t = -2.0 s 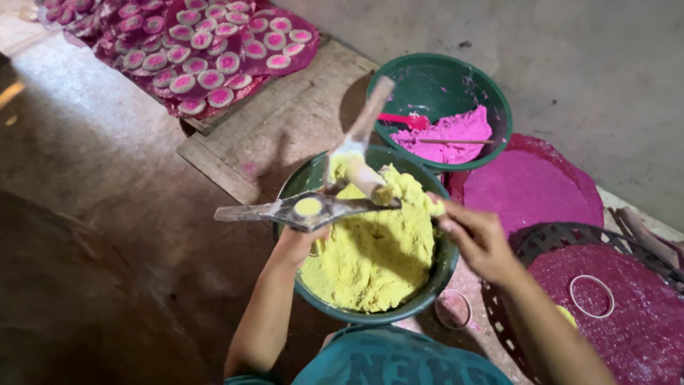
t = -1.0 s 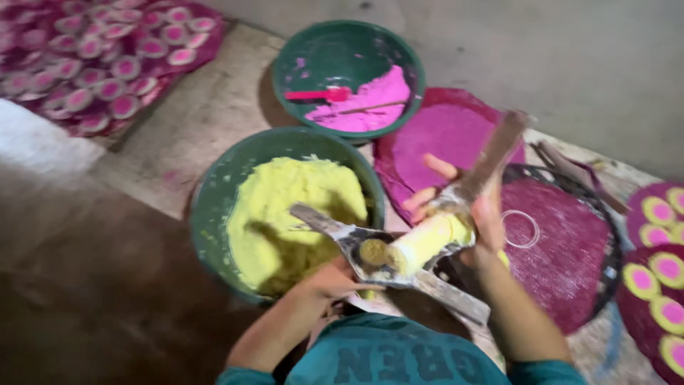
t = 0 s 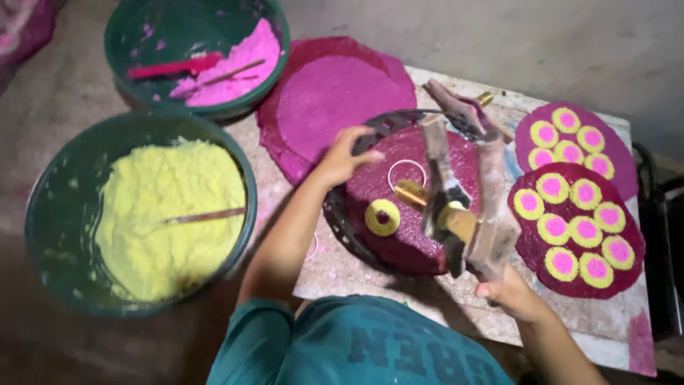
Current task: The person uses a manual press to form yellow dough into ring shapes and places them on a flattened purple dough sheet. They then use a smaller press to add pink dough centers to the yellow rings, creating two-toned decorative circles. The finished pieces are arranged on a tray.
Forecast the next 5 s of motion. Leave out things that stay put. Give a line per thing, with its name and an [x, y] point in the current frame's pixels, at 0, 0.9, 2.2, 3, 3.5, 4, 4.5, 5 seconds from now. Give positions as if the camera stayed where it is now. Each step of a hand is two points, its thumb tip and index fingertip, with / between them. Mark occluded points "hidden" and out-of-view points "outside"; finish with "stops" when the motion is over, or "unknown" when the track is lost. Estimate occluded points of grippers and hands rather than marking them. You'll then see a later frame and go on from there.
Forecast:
wooden press base with brass barrel: [440, 203] [503, 213] [496, 208] [413, 198] [412, 197] [396, 198] [478, 177] [493, 175]
wooden press plunger: [489, 230] [541, 251] [535, 238] [431, 185] [431, 186] [416, 189] [513, 182] [532, 188]
white guide ring: [407, 176] [400, 207] [400, 199] [395, 204] [395, 204] [395, 203] [395, 203] [398, 184]
black woven tray lined with purple mesh: [404, 195] [410, 196] [419, 182] stops
left hand: [370, 166]/[363, 144] [345, 190]/[338, 180] [388, 216]/[395, 206] [354, 128]/[369, 129] [363, 131]/[374, 137] [353, 128]/[364, 135] [401, 192]/[399, 155] [396, 205]/[390, 155]
right hand: [484, 289]/[464, 240] [502, 289]/[491, 246] [510, 274]/[482, 245] [455, 204]/[450, 242] [448, 200]/[455, 225] [434, 208]/[435, 232] [528, 207]/[501, 221] [543, 215]/[499, 212]

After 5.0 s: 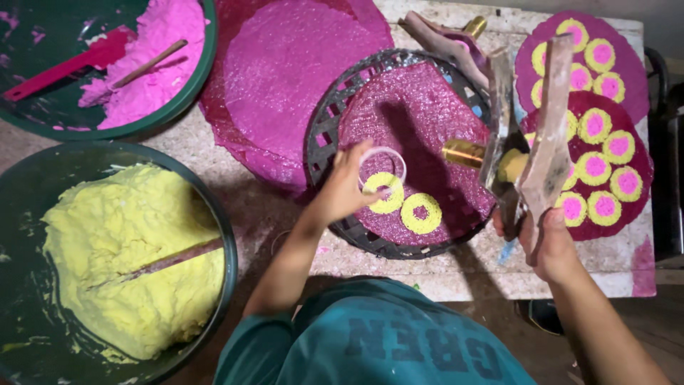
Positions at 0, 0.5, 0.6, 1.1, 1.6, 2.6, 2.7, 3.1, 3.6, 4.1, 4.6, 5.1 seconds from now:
wooden press base with brass barrel: [495, 158] [438, 165] [404, 181] [364, 163] [366, 144] [518, 158] [531, 169] [475, 209] outside outside outside outside
wooden press plunger: [543, 173] [476, 164] [431, 164] [380, 145] [381, 128] [552, 163] [563, 177] [508, 211] outside outside outside outside
flat wooden stick for yellow dough: [166, 262] [166, 262] [166, 262] [166, 262] [166, 262] [166, 262] [166, 262] [166, 262] [166, 262] [166, 262] [129, 253] [65, 271]
white guide ring: [382, 170] [372, 154] [368, 158] [368, 158] [368, 158] [368, 151] [371, 143] [387, 105] stops
left hand: [383, 196]/[368, 138] [369, 136]/[374, 104] [331, 110]/[374, 94] [277, 93]/[301, 109] [287, 75]/[304, 92] [364, 176]/[372, 115] [369, 166]/[375, 103] [462, 233]/[482, 192] outside/[400, 378] outside outside outside
right hand: [560, 214]/[503, 198] [496, 194]/[463, 210] [465, 183]/[448, 213] [402, 155]/[413, 176] [401, 143]/[415, 144] [566, 202]/[513, 203] [574, 216]/[517, 208] [522, 263]/[517, 239] outside [265, 364]/[244, 370] [148, 261]/[131, 250] [71, 279]/[83, 267]

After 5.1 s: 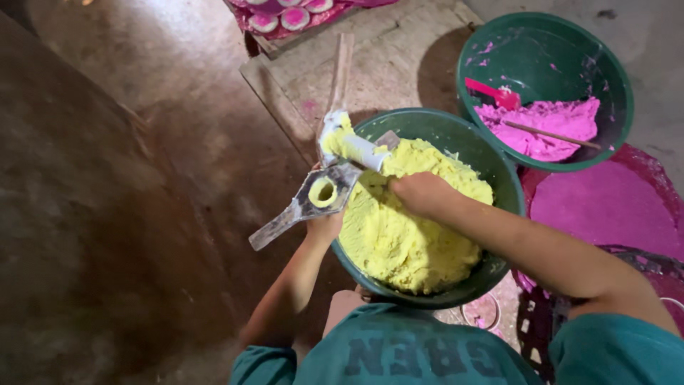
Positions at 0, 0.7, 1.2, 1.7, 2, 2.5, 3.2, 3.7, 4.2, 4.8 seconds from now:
wooden press base with brass barrel: [323, 194] [380, 196] [403, 230] [395, 226] [389, 218] [367, 185] [396, 189] [424, 218] outside outside
wooden press plunger: [338, 137] [421, 142] [455, 201] [451, 189] [440, 162] [399, 136] [413, 103] [497, 161] outside outside
flat wooden stick for yellow dough: [385, 184] [466, 209] [457, 239] [446, 239] [467, 211] [465, 210] [434, 203] [446, 227] stops
left hand: [346, 187]/[332, 165] [405, 194]/[396, 159] [425, 238]/[429, 206] [411, 229]/[412, 189] [413, 216]/[407, 164] [396, 189]/[384, 152] [415, 187]/[400, 140] [437, 246]/[449, 227] outside outside
right hand: [398, 195]/[403, 194] [527, 237]/[497, 223] [500, 270]/[478, 240] [495, 269]/[480, 244] [554, 256]/[529, 231] [515, 249]/[509, 226] [456, 230]/[452, 203] [505, 264]/[531, 214] outside outside

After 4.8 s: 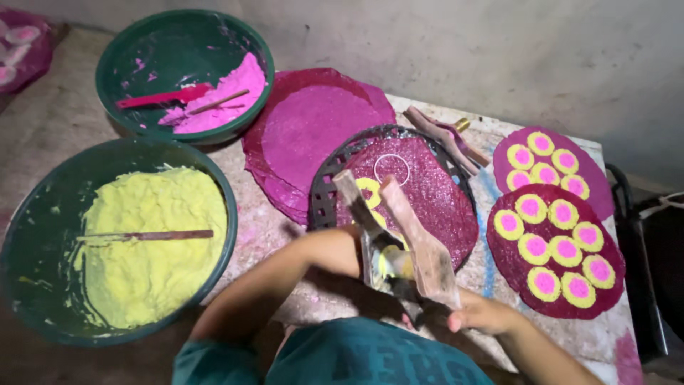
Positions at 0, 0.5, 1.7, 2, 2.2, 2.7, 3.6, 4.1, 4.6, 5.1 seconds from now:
wooden press base with brass barrel: [376, 251] [496, 213] [471, 218] [474, 216] [477, 213] [468, 209] [361, 191] [367, 189] [345, 188] [440, 173]
wooden press plunger: [430, 267] [517, 239] [488, 249] [489, 249] [493, 245] [484, 242] [384, 177] [384, 178] [365, 180] [472, 174]
white guide ring: [391, 170] [391, 170] [351, 210] [365, 208] [368, 192] [360, 190] [346, 189] [346, 189] [350, 190] [353, 191]
black woven tray lined with purple mesh: [393, 203] [395, 213] [391, 212] [401, 210] [403, 192] [390, 183] stops
left hand: [364, 279]/[373, 264] [323, 179]/[328, 171] [317, 214]/[317, 207] [329, 215]/[331, 209] [335, 203]/[334, 198] [359, 212]/[360, 196] [313, 130]/[321, 128] [318, 132]/[328, 134] [306, 124]/[314, 128] [358, 202]/[364, 158]
right hand: [452, 320]/[414, 278] [465, 281]/[471, 251] [432, 281]/[450, 254] [433, 279]/[448, 252] [435, 280]/[448, 253] [436, 274]/[442, 249] [409, 188]/[407, 226] [399, 190]/[409, 213] [382, 193]/[388, 217] [481, 195]/[454, 216]

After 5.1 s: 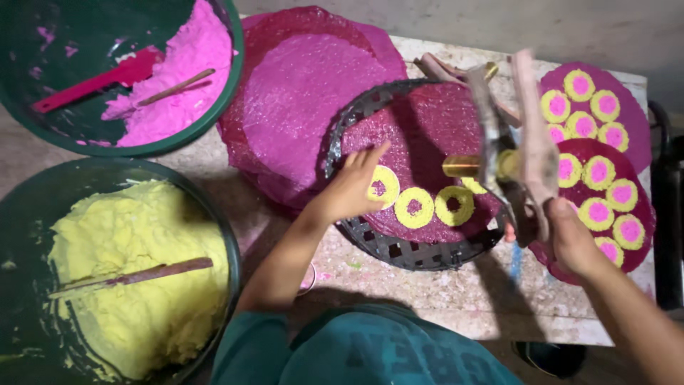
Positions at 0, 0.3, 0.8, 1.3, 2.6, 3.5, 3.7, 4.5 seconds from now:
wooden press base with brass barrel: [492, 163] [524, 178] [547, 209] [519, 201] [400, 185] [468, 171] [505, 176] [514, 239]
wooden press plunger: [538, 166] [570, 189] [589, 228] [560, 219] [419, 170] [496, 167] [532, 181] [543, 264]
white guide ring: [378, 187] [387, 187] [389, 142] [386, 177] [383, 194] [379, 185] [382, 182] [411, 156]
left hand: [383, 196]/[386, 141] [382, 212]/[393, 147] [347, 151]/[347, 137] [378, 207]/[378, 191] [336, 120]/[348, 133] [382, 195]/[381, 143] [383, 208]/[389, 148] [476, 246]/[508, 216]
right hand: [556, 200]/[507, 212] [590, 227]/[514, 214] [594, 268]/[523, 231] [570, 261]/[499, 232] [438, 181]/[446, 196] [520, 192]/[491, 219] [548, 210]/[495, 217] [536, 301]/[533, 285]

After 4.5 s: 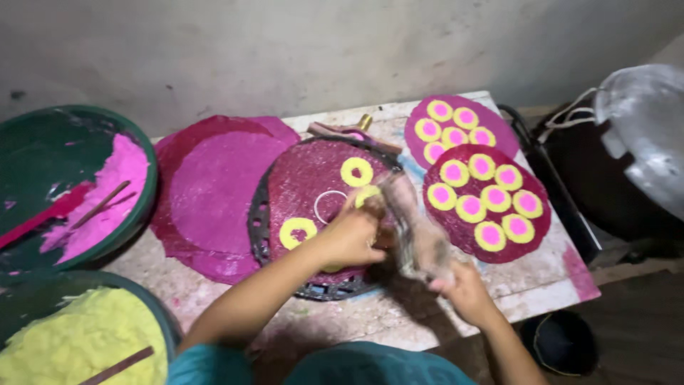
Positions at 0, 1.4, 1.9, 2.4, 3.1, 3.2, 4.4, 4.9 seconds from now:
wooden press base with brass barrel: [401, 235] outside outside outside [68, 370] [78, 373] [14, 384] outside
wooden press plunger: [430, 248] outside outside outside [85, 309] [113, 313] [32, 303] outside
flat wooden stick for yellow dough: [112, 370] [112, 370] [48, 374] outside [103, 330] [113, 366] [94, 349] [83, 371]
left hand: [376, 251]/[389, 218] outside outside outside [95, 365]/[75, 332] [108, 363]/[102, 331] [40, 359]/[19, 328] [16, 353]/outside
right hand: [430, 281]/[434, 270] outside [52, 376]/[40, 372] outside [104, 345]/[111, 328] [114, 369]/[103, 350] [134, 358]/[111, 341] [127, 365]/[101, 347]

